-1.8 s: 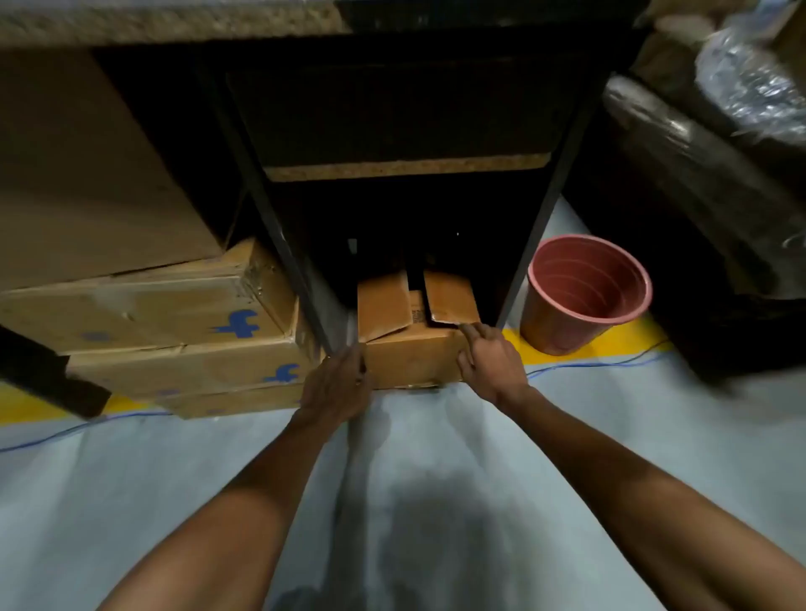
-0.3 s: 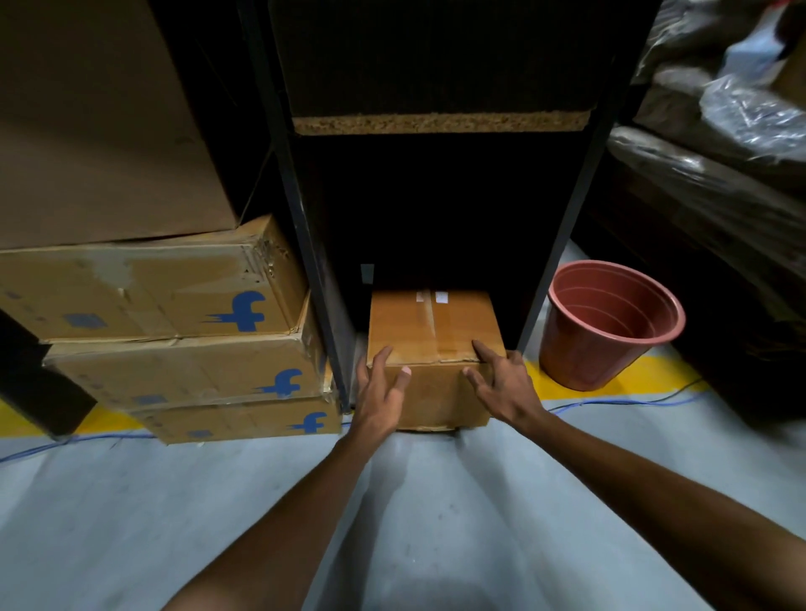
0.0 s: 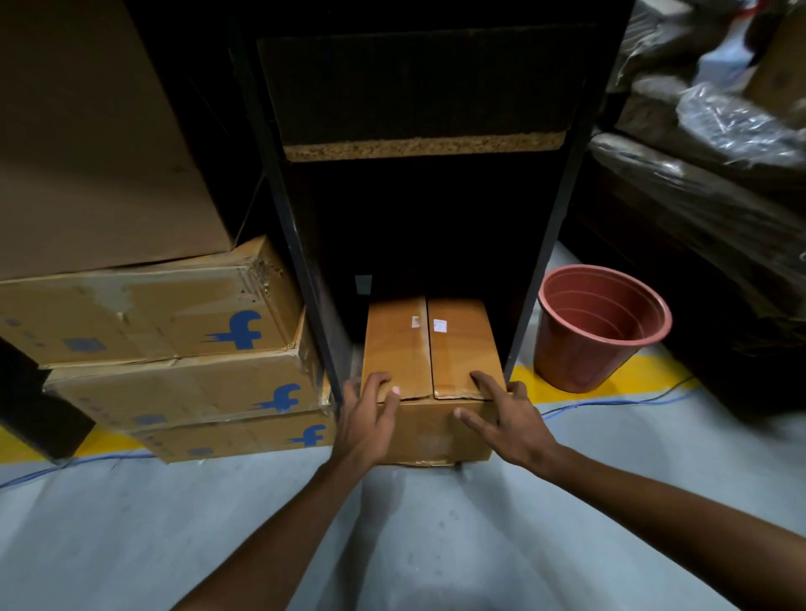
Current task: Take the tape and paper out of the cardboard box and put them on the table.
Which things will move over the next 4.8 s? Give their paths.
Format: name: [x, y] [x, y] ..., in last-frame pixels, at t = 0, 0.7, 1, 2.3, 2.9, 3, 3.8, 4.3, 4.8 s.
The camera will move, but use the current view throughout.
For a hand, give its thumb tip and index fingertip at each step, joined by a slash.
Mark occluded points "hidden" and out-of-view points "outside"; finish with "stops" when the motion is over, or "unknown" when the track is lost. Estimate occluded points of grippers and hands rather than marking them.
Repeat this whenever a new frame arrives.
brown cardboard box: [432, 375] [430, 378] [431, 397] [451, 465] stops
left hand: [397, 387]/[390, 372] [412, 390]/[399, 358] [412, 440]/[394, 395] [442, 481]/[395, 424] [457, 496]/[429, 411] [452, 492]/[438, 417] [379, 463]/[375, 396] [361, 483]/[340, 424] [365, 466]/[342, 419]
right hand: [459, 414]/[475, 373] [445, 439]/[455, 359] [457, 495]/[461, 404] [454, 483]/[484, 415] [448, 450]/[479, 400] [450, 445]/[471, 393] [540, 419]/[537, 383] [549, 445]/[556, 395] [538, 438]/[553, 403]

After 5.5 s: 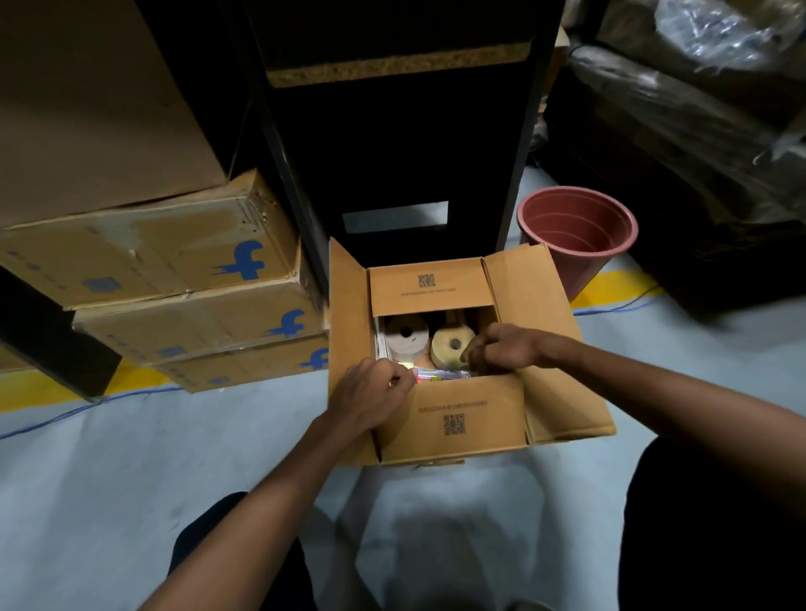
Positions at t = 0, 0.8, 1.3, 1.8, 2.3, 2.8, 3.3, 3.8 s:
brown cardboard box: [446, 359] [440, 383] [442, 372] [447, 377] [446, 376] [446, 375] [446, 361] [439, 367]
left hand: [414, 372]/[407, 394] [409, 487]/[406, 393] [412, 476]/[360, 364] [422, 453]/[370, 360] [399, 377]/[363, 333] [381, 341]/[367, 305] stops
right hand: [470, 362]/[463, 373] [473, 492]/[432, 408] [470, 472]/[467, 428] [473, 475]/[467, 435] [437, 403]/[450, 396] [456, 350]/[451, 298] [439, 295]/[443, 242] [431, 301]/[436, 250]

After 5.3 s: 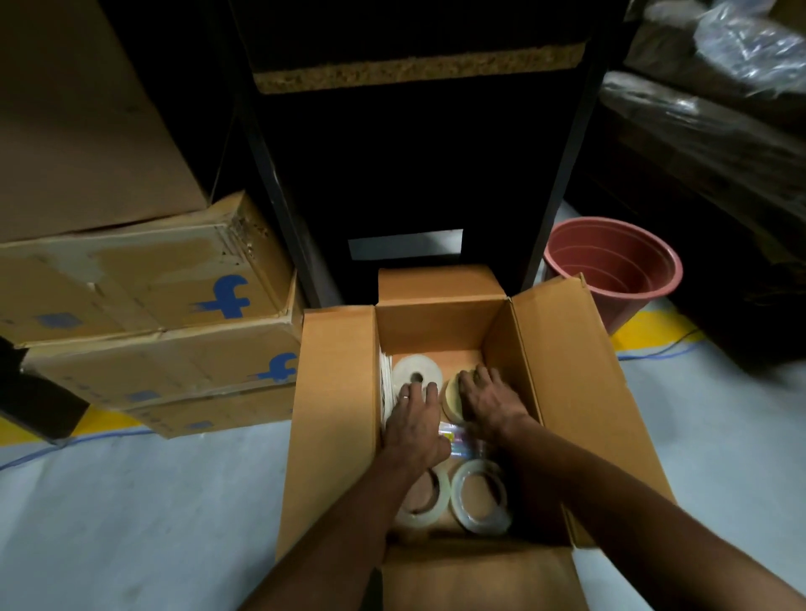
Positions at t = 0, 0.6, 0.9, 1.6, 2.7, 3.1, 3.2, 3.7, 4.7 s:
white label roll: [417, 378] [418, 377] [420, 380] [428, 370] hidden hidden hidden outside outside
yellow label roll: [463, 398] [462, 394] [463, 395] [480, 372] hidden hidden hidden outside outside
left hand: [445, 440]/[432, 386] [422, 402]/[417, 345] [420, 407]/[417, 356] [446, 405]/[422, 340] unknown
right hand: [461, 423]/[466, 371] [465, 423]/[454, 364] [466, 426]/[466, 370] [484, 415]/[476, 333] unknown

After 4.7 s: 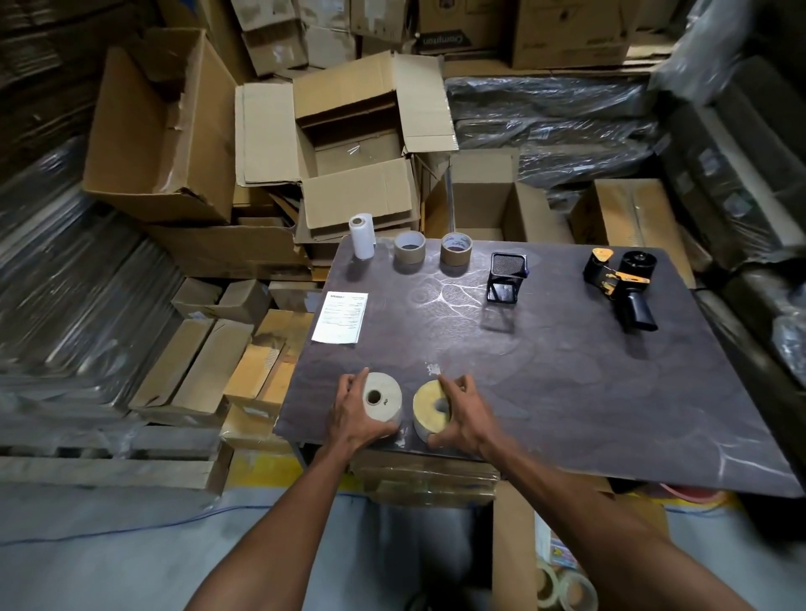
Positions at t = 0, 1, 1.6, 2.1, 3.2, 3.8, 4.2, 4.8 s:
clear tape roll with white printed core: [578, 592] [578, 592] [578, 592] [578, 592] [578, 592] [576, 597] [575, 594] [584, 574]
left hand: [396, 428]/[367, 371] [496, 523]/[497, 491] outside outside/[622, 609] [562, 610]/[545, 565] outside/[539, 560] outside/[537, 563] outside/[545, 567]
right hand: [425, 446]/[436, 380] [547, 491]/[554, 444] outside outside [572, 604]/[581, 564] outside/[583, 572] [572, 602]/[583, 569] [583, 602]/[588, 544]

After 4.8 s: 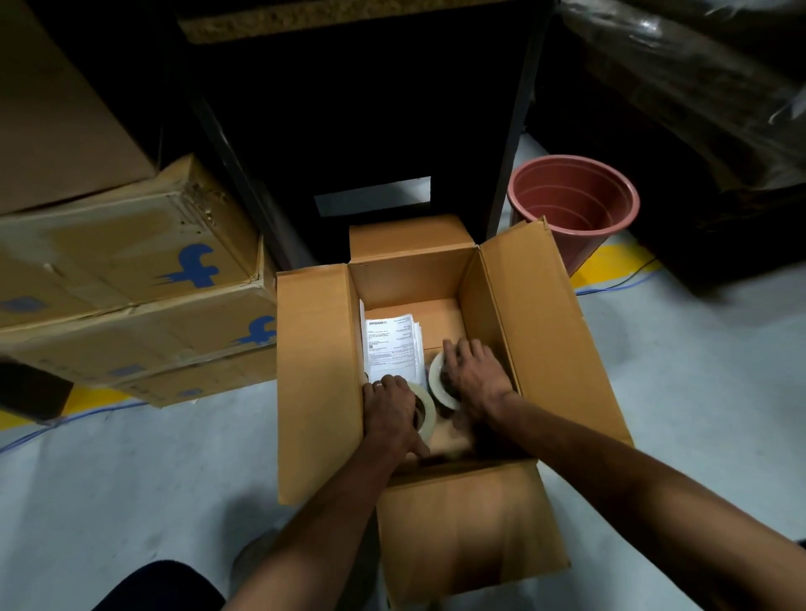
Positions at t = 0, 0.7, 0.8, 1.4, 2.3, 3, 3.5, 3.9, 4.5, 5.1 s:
clear tape roll with brown core: [411, 413] [390, 334] [385, 318] hidden outside outside outside stops
clear tape roll with white printed core: [453, 379] [478, 282] [489, 253] hidden outside outside outside stops
left hand: [424, 450]/[393, 390] [438, 384]/[364, 286] [446, 369]/[348, 263] unknown
right hand: [456, 420]/[451, 333] [465, 337]/[486, 220] [474, 312]/[500, 182] unknown

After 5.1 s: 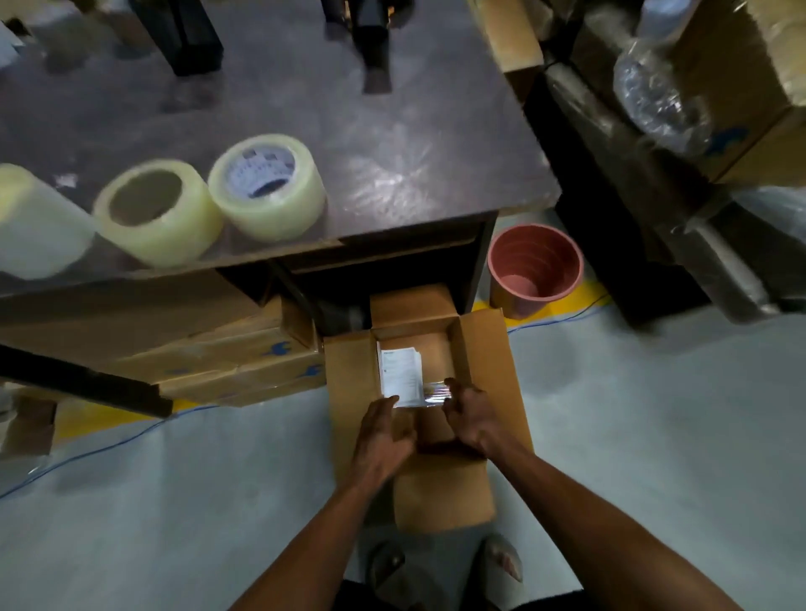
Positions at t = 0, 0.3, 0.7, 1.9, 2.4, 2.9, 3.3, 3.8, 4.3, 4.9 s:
stack of printed paper slips: [402, 377] [402, 377] [402, 377] [403, 376] [403, 375] [402, 377] [402, 378] [411, 367] [427, 351] [428, 343]
left hand: [416, 429]/[399, 395] [415, 412]/[398, 381] [415, 400]/[392, 374] [426, 398]/[399, 370] [423, 399]/[400, 372] [423, 412]/[402, 384] [427, 413]/[408, 387] [412, 384]/[393, 365] [416, 366]/[398, 345] [420, 364]/[413, 340]
right hand: [450, 406]/[449, 390] [454, 398]/[453, 385] [433, 383]/[431, 378] [429, 377]/[429, 378] [433, 362]/[427, 372] [406, 380]/[414, 375] [410, 381]/[416, 375] [424, 370]/[428, 363] [440, 357]/[447, 333] [447, 350]/[443, 330]

